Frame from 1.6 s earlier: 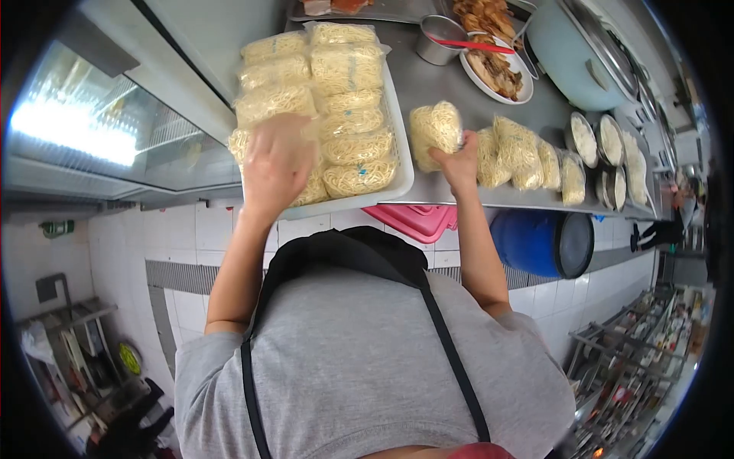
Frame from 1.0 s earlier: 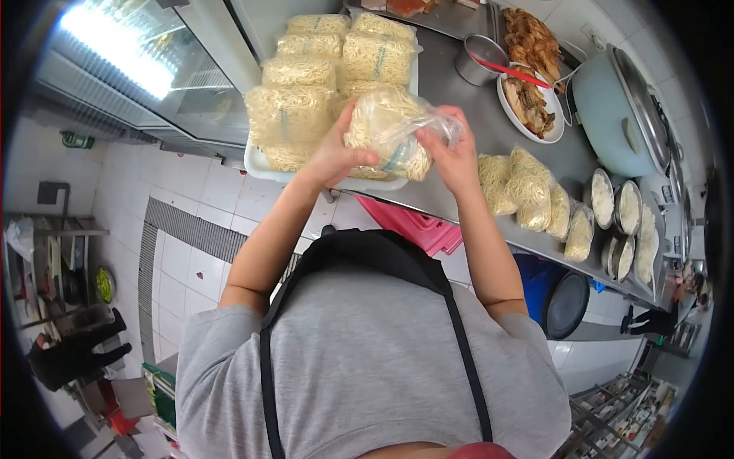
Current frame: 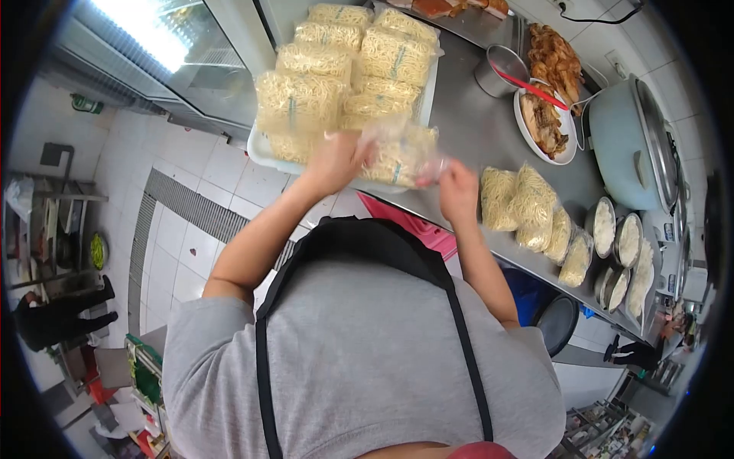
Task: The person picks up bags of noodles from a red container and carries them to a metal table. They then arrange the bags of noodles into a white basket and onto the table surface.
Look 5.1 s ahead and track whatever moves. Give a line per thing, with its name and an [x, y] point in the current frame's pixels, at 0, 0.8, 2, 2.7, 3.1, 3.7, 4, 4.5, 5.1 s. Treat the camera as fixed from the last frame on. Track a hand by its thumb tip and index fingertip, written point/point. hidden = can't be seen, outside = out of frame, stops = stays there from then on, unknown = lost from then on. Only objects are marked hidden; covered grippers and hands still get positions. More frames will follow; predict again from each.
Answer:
clear bag of yellow noodles: [398, 156] [402, 100] [283, 132] stops
clear bag of yellow noodles: [534, 199] [534, 199] [534, 199] [499, 174] [463, 187] [460, 97] [387, 164] [375, 161] [404, 82]
left hand: [376, 146]/[366, 155] [233, 94]/[251, 92] [283, 85]/[288, 62] [439, 168]/[452, 143] [464, 169]/[461, 158] [437, 62]/[443, 75] [353, 150]/[356, 156] [361, 141]/[357, 114] [369, 93]/[369, 62]
right hand: [428, 171]/[425, 168] [410, 138]/[397, 84] [273, 154]/[272, 122] [488, 188]/[515, 180] [480, 189]/[503, 172] [485, 94]/[500, 86] [405, 183]/[406, 170] [388, 199]/[376, 143] [407, 109]/[424, 74]

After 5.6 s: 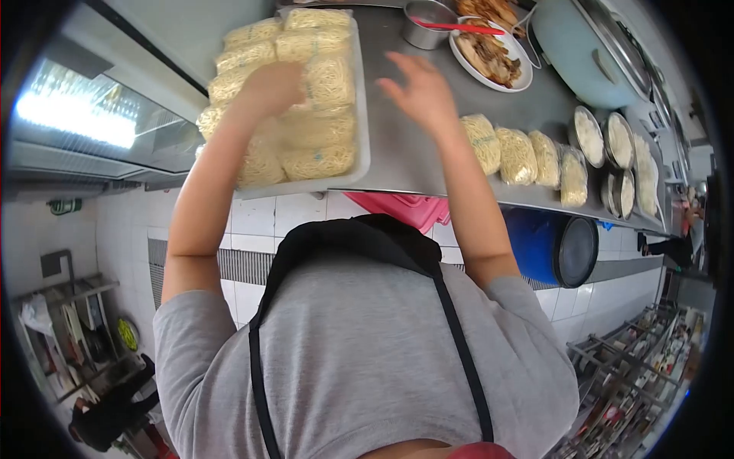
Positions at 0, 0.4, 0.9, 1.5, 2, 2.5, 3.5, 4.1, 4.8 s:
clear bag of yellow noodles: [481, 143] [450, 143] [454, 175] [457, 150] [441, 156] [436, 164] [312, 124] [329, 106] [310, 108]
clear bag of yellow noodles: [516, 156] [516, 156] [516, 156] [516, 156] [516, 156] [516, 156] [516, 156] [514, 150] [473, 171]
left hand: [298, 98]/[294, 78] [435, 149]/[420, 116] [462, 161]/[451, 148] [455, 136]/[453, 130] [438, 163]/[436, 160] [417, 141]/[416, 158] [309, 108]/[300, 94] [318, 91]/[315, 82] [476, 142]/[477, 131]
right hand: [386, 86]/[399, 59] [438, 172]/[456, 154] [464, 189]/[471, 180] [484, 145]/[480, 140] [464, 176]/[461, 168] [430, 195]/[441, 156] [322, 128]/[323, 89] [510, 162]/[529, 161] [469, 170]/[477, 165]

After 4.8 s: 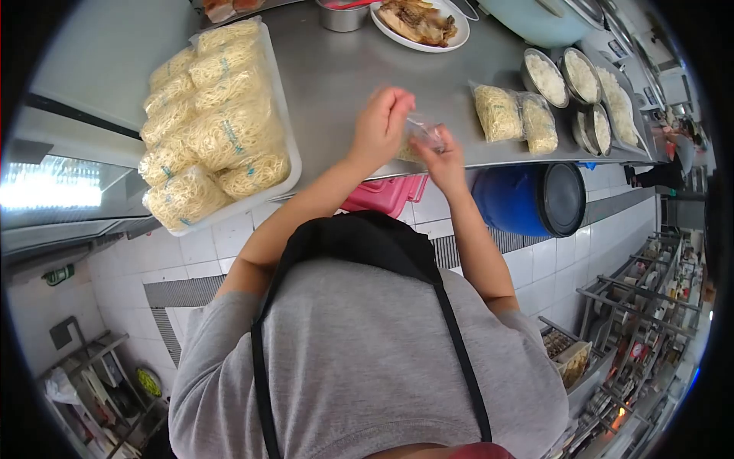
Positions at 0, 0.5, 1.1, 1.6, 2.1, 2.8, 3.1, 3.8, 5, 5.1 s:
clear bag of yellow noodles: [413, 143] [406, 142] [397, 121] [403, 145] [379, 138] [235, 173] [238, 173] [246, 164] stops
clear bag of yellow noodles: [498, 114] [498, 114] [498, 114] [498, 114] [498, 114] [498, 114] [498, 114] [492, 109] [399, 152] [399, 134]
left hand: [408, 112]/[407, 100] [408, 100]/[401, 95] [385, 97]/[382, 83] [385, 145]/[386, 138] [356, 114]/[360, 115] [229, 178]/[222, 160] [223, 159]/[220, 159] [236, 148]/[234, 138] [394, 110]/[397, 113] [386, 104]/[392, 112]
right hand: [412, 143]/[420, 135] [459, 110]/[464, 94] [421, 117]/[415, 112] [431, 150]/[423, 154] [390, 160]/[384, 120] [252, 191]/[230, 156] [244, 177]/[234, 151] [478, 95]/[503, 83] [429, 93]/[415, 98] [433, 91]/[419, 95]

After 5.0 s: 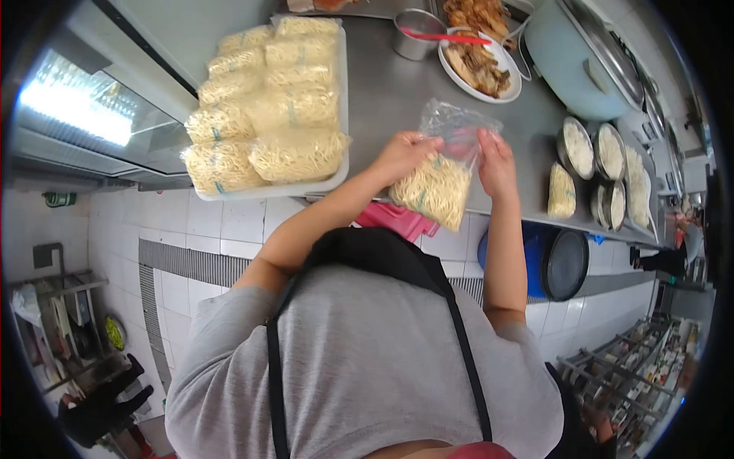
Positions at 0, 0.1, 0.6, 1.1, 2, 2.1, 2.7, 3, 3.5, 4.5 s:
clear bag of yellow noodles: [298, 155] [298, 155] [298, 155] [298, 155] [276, 141] [263, 125] stops
clear bag of yellow noodles: [436, 184] [441, 168] [433, 168] [419, 148] [277, 195] [282, 188] [290, 162] [293, 160] [303, 155] [298, 138]
left hand: [443, 145]/[443, 148] [439, 138]/[441, 146] [420, 140]/[411, 159] [401, 181]/[407, 160] [264, 159]/[276, 124] [267, 172]/[273, 136] [294, 171]/[282, 148] [291, 166]/[286, 146] [298, 165]/[295, 141] [325, 138]/[299, 93]
right hand: [478, 138]/[464, 140] [483, 137]/[468, 137] [450, 173]/[467, 154] [429, 169]/[430, 135] [307, 187]/[281, 168] [311, 185]/[291, 164] [320, 172]/[307, 150] [323, 164]/[326, 157] [293, 109]/[316, 61] [273, 32]/[276, 22]

